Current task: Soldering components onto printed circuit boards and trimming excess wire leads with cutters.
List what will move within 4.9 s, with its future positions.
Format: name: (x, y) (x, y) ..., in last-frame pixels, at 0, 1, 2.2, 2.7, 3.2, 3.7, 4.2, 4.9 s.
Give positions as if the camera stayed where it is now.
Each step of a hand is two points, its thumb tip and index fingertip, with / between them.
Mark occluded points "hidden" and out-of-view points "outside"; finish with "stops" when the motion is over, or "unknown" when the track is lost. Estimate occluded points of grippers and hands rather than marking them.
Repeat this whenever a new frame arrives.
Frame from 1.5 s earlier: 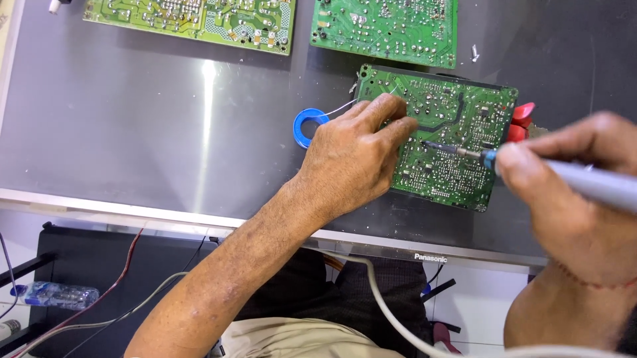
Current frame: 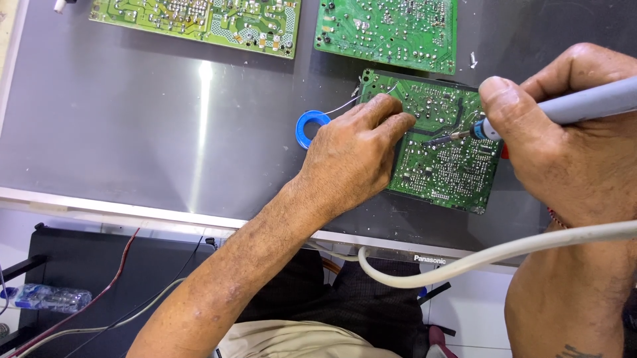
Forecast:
grey-blue soldering iron: (547, 112) (551, 112) (619, 233) (621, 265) outside (511, 272) (552, 266) (622, 244)
left hand: (394, 131)/(409, 119) (390, 130)/(409, 119) (389, 134)/(409, 117) (396, 153)/(431, 141) (416, 228)/(397, 222) outside (480, 338)/(441, 312) (466, 45)/(485, 47)
right hand: (489, 75)/(513, 117) (490, 76)/(510, 114) outside/(620, 236) outside/(617, 260) outside (454, 261)/(520, 250) (497, 253)/(537, 216) (589, 241)/(610, 210)

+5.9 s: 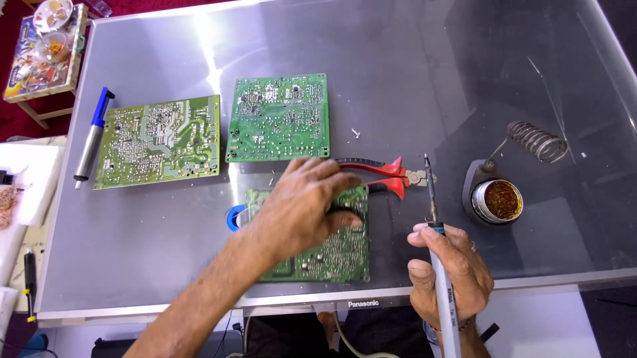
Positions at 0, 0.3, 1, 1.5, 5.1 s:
grey-blue soldering iron: (439, 261) (439, 256) (405, 197) (334, 191) (544, 213)
dark green circuit board: (309, 234) (289, 256) (232, 249) (216, 248) (321, 255)
left hand: (365, 227)/(363, 180) (337, 251)/(333, 202) (228, 241)/(214, 188) (201, 233)/(181, 184) (359, 223)/(358, 185)
right hand: (414, 264)/(425, 233) (419, 267)/(427, 231) (376, 197)/(386, 169) (319, 185)/(317, 177) unknown

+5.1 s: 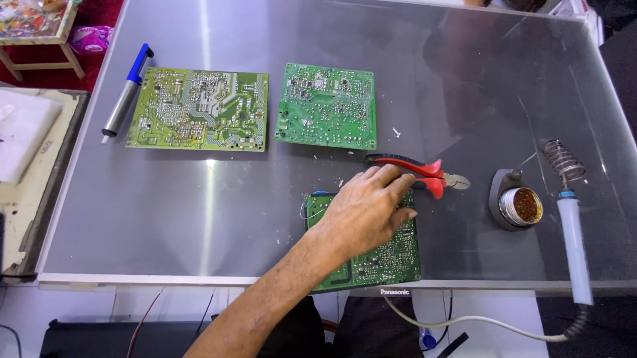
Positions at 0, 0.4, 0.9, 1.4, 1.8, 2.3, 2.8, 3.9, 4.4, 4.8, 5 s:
bright green circuit board: (326, 106) (326, 106) (326, 107) (337, 73) (333, 73) (326, 39) (309, 72) (317, 90) stops
small wire lead: hidden hidden hidden hidden hidden hidden hidden (365, 138) (359, 146) (358, 146) (344, 125)
left hand: (412, 214)/(413, 179) (376, 178)/(375, 142) (304, 146)/(330, 119) (315, 77)/(320, 72) (315, 79)/(316, 73) (300, 49)/(301, 38) (312, 96)/(317, 88) (351, 141)/(358, 128) (358, 152)/(356, 144) (350, 150)/(350, 151) (337, 132)/(339, 139)

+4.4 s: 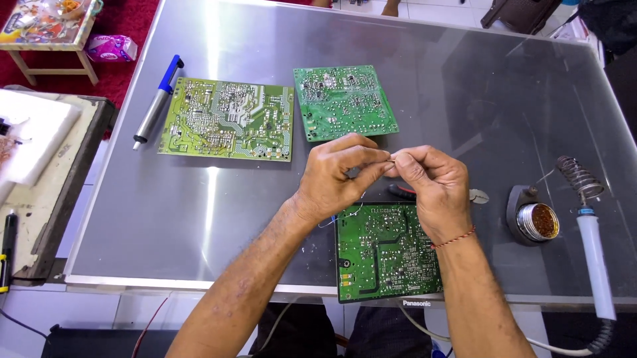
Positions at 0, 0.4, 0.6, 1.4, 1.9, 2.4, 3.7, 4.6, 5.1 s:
red-handled wire cutters: (410, 189) (410, 189) (410, 189) (456, 186) (471, 179) outside (351, 349) outside (382, 337)
small wire lead: (391, 158) (390, 157) (377, 137) (372, 138) (367, 139) (361, 218) (297, 287) (307, 292) (337, 311)
left hand: (390, 163)/(390, 156) (382, 162)/(383, 162) (370, 144)/(371, 150) (366, 146)/(368, 148) (362, 143)/(361, 150) (344, 229)/(359, 227) (293, 300)/(293, 314) (306, 300)/(310, 312) (328, 321)/(330, 330)
right hand: (398, 152)/(391, 157) (402, 152)/(398, 158) (465, 166)/(464, 158) (455, 203)/(478, 182) (483, 167)/(517, 146) (454, 305)/(440, 285) (326, 333)/(341, 341) outside/(336, 340) (360, 336)/(352, 331)

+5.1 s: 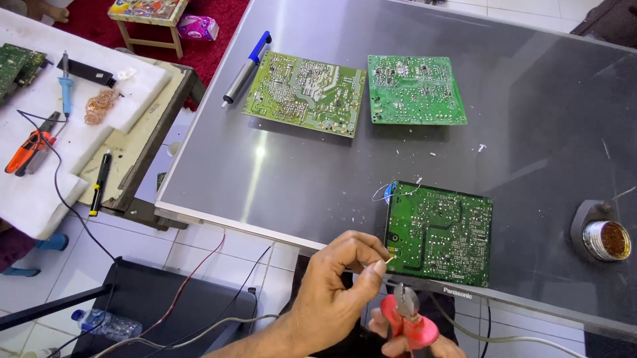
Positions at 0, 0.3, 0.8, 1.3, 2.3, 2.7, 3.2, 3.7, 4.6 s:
red-handled wire cutters: (410, 323) (409, 320) (409, 322) (403, 316) (445, 317) (427, 322) (415, 321) (417, 327) (462, 336)
small wire lead: (389, 260) (394, 276) (395, 283) (383, 279) (406, 304) (399, 292) (398, 290) (399, 293) (417, 325)
left hand: (379, 265)/(380, 274) (384, 282)/(383, 287) (382, 290)/(382, 295) (375, 292)/(370, 298) (399, 310)/(379, 326) (383, 299)/(382, 312) (386, 298)/(393, 311) (385, 305)/(379, 319) (409, 335)/(403, 348)
right hand: (385, 323)/(377, 317) (396, 351)/(388, 339) (389, 349)/(384, 320) (390, 352)/(386, 345) (438, 303)/(430, 302) (412, 323)/(408, 321) (410, 333)/(400, 309) (412, 345)/(401, 329) (462, 333)/(438, 322)

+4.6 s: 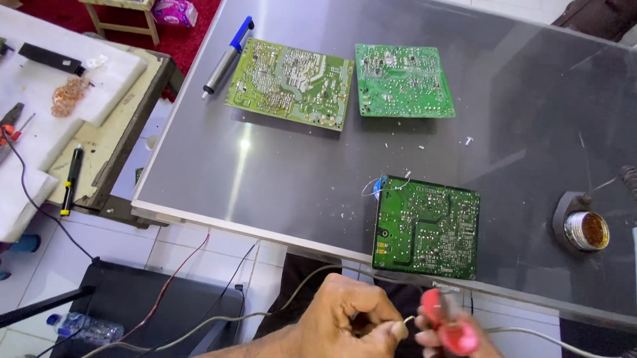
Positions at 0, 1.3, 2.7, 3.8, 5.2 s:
red-handled wire cutters: (449, 324) (418, 329) (405, 322) (397, 317) (387, 319)
small wire lead: (408, 319) (400, 305) (384, 291) (380, 283) (373, 274)
left hand: (400, 330)/(395, 343) (385, 312)/(381, 328) (378, 297)/(374, 307) (367, 287)/(366, 300) (372, 272)/(377, 270)
right hand: (449, 322)/(426, 312) (397, 343)/(390, 326) (400, 305)/(378, 311) (389, 335)/(380, 321) (372, 349)/(370, 324)

